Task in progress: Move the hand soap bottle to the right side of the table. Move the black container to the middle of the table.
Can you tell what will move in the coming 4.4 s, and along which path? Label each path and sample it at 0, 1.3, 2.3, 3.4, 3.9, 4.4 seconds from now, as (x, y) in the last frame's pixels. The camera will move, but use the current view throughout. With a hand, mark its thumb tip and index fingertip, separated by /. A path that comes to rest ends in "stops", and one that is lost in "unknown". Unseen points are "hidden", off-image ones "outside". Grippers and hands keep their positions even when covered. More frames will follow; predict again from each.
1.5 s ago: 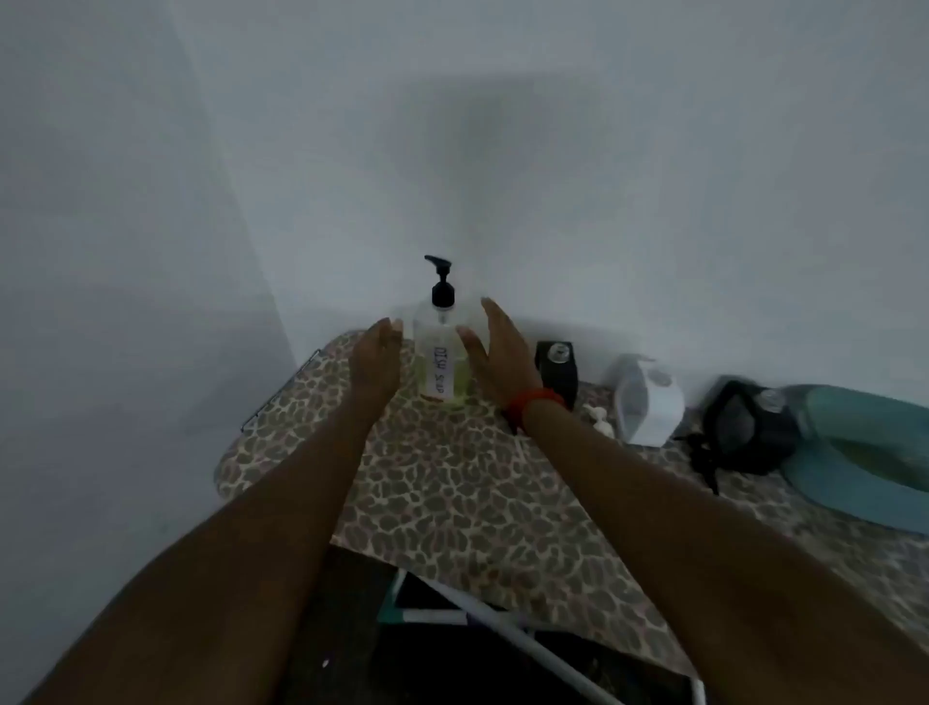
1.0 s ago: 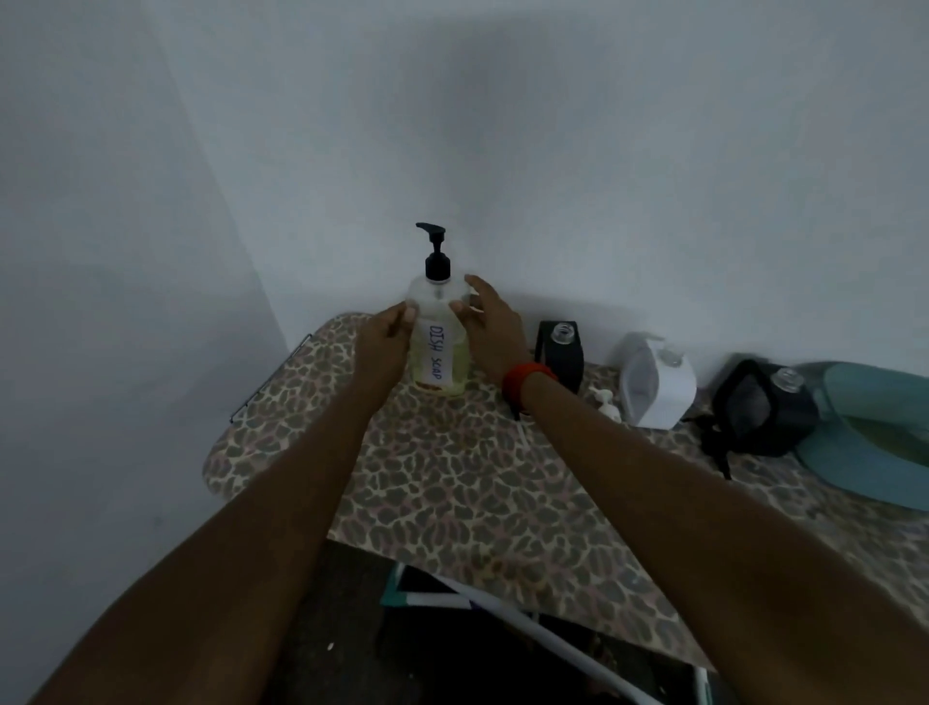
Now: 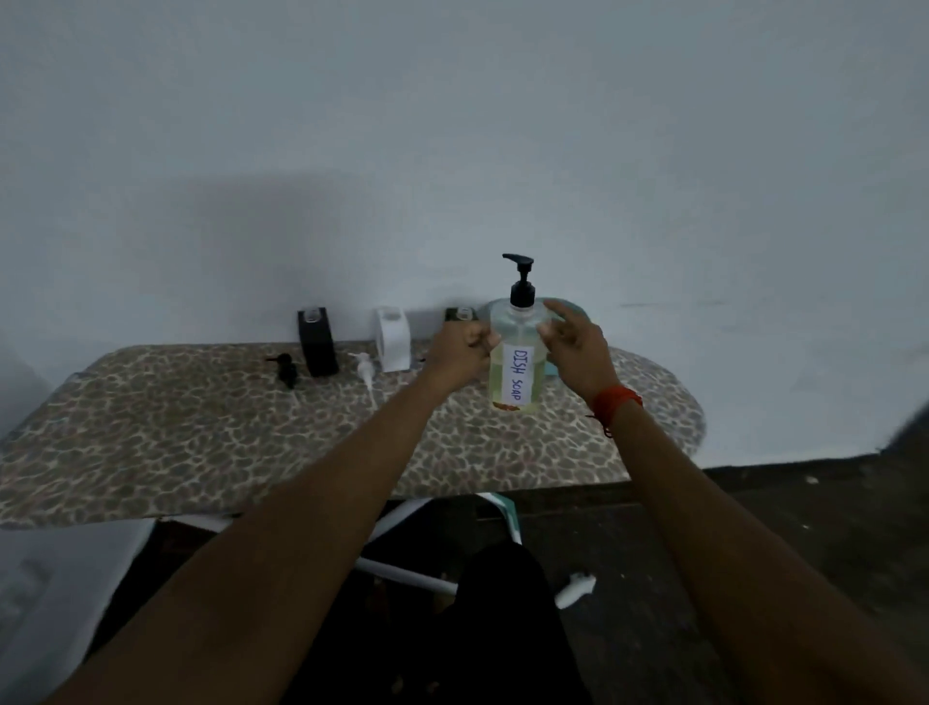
clear dish soap bottle: (517, 356) (541, 376) stops
black pump cap with long tube: (523, 283) (555, 314) stops
black square dispenser container: (316, 342) (316, 342) (315, 333) (345, 408) stops
left hand: (494, 339)/(496, 345) (310, 353)/(304, 345) (259, 420)/(233, 404) (259, 405)/(234, 390) (478, 346)/(458, 315) (554, 382)/(536, 343)
right hand: (542, 329)/(547, 307) (373, 319)/(389, 294) (307, 328)/(321, 313) (391, 375)/(405, 351) (545, 335)/(569, 328) (540, 327)/(546, 320)

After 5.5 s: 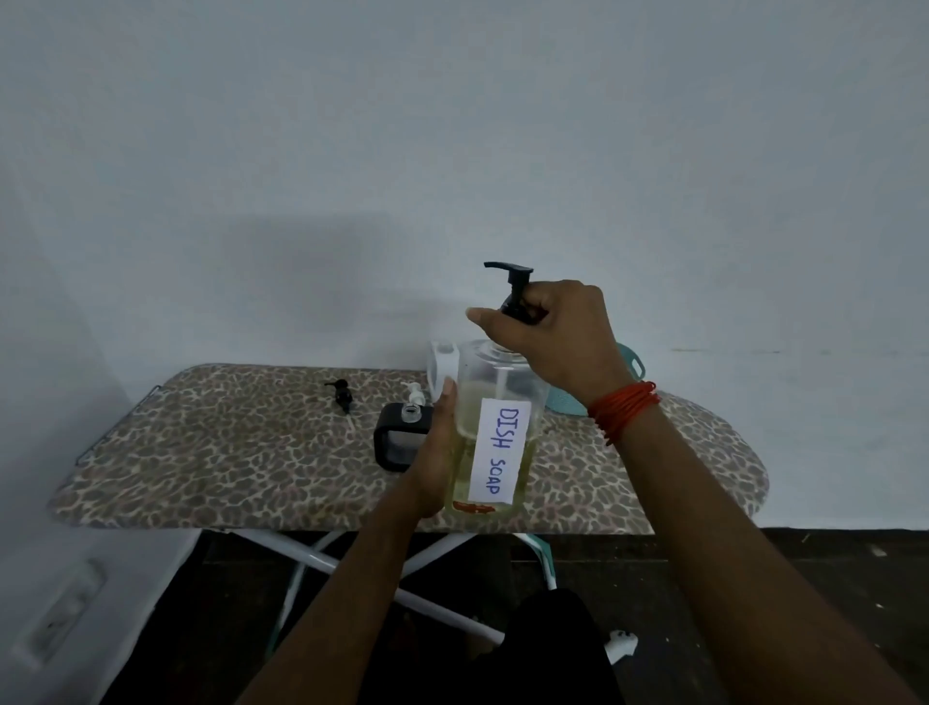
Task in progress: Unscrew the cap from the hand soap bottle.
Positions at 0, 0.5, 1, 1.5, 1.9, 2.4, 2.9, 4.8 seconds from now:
clear dish soap bottle: (496, 427) (462, 410) (459, 415) (456, 418) (455, 423) (446, 459) (443, 475) (456, 458)
black pump cap with long tube: (515, 295) (471, 287) (460, 296) (466, 300) (469, 306) (463, 255) (466, 232) (553, 375)
left hand: (447, 384)/(507, 404) (428, 374)/(466, 373) (415, 380)/(456, 383) (416, 376)/(457, 377) (421, 386)/(462, 391) (406, 432)/(437, 417) (407, 448)/(446, 466) (422, 431)/(437, 448)
right hand: (475, 310)/(515, 337) (454, 318)/(470, 294) (474, 298)/(470, 289) (471, 310)/(477, 288) (430, 327)/(465, 312) (454, 272)/(463, 253) (456, 247)/(463, 234) (552, 392)/(552, 375)

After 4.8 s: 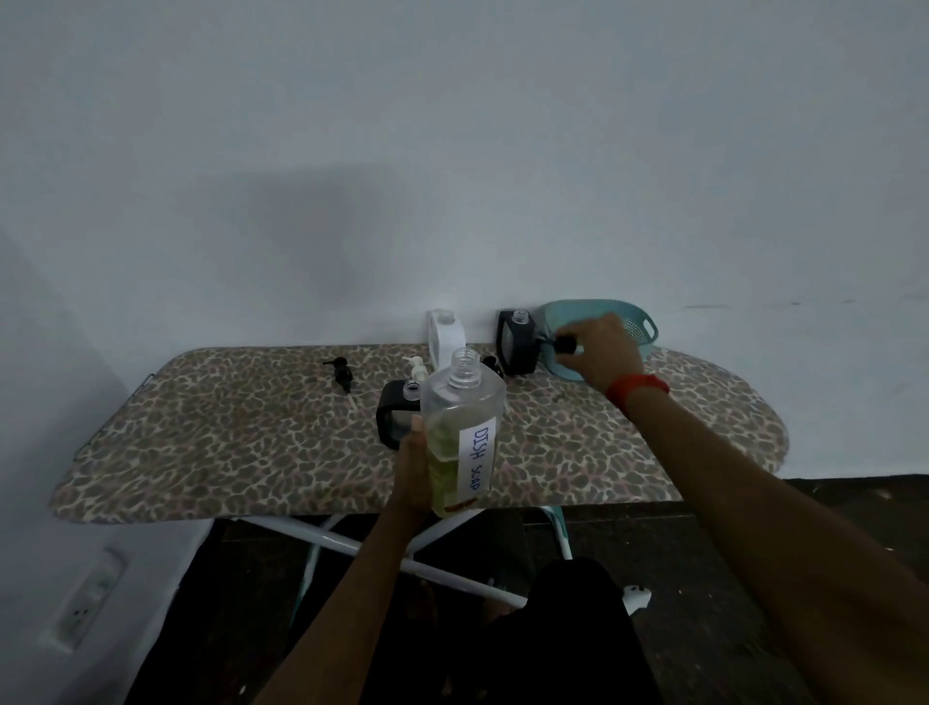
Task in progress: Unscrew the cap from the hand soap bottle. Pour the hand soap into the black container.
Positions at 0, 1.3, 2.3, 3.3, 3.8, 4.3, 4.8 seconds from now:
clear dish soap bottle: (463, 436) (495, 411) (505, 404) (496, 396) (495, 396) (495, 390) (495, 388)
black pump cap with long tube: (562, 343) hidden hidden (554, 415) stops
black square dispenser container: (399, 413) (399, 413) (425, 427) stops
left hand: (426, 411)/(442, 427) (439, 382)/(467, 410) (450, 461)/(404, 407) (438, 456)/(394, 401) stops
right hand: (562, 361)/(561, 343) (486, 375)/(474, 349) (476, 385)/(489, 347) (470, 415)/(448, 371) stops

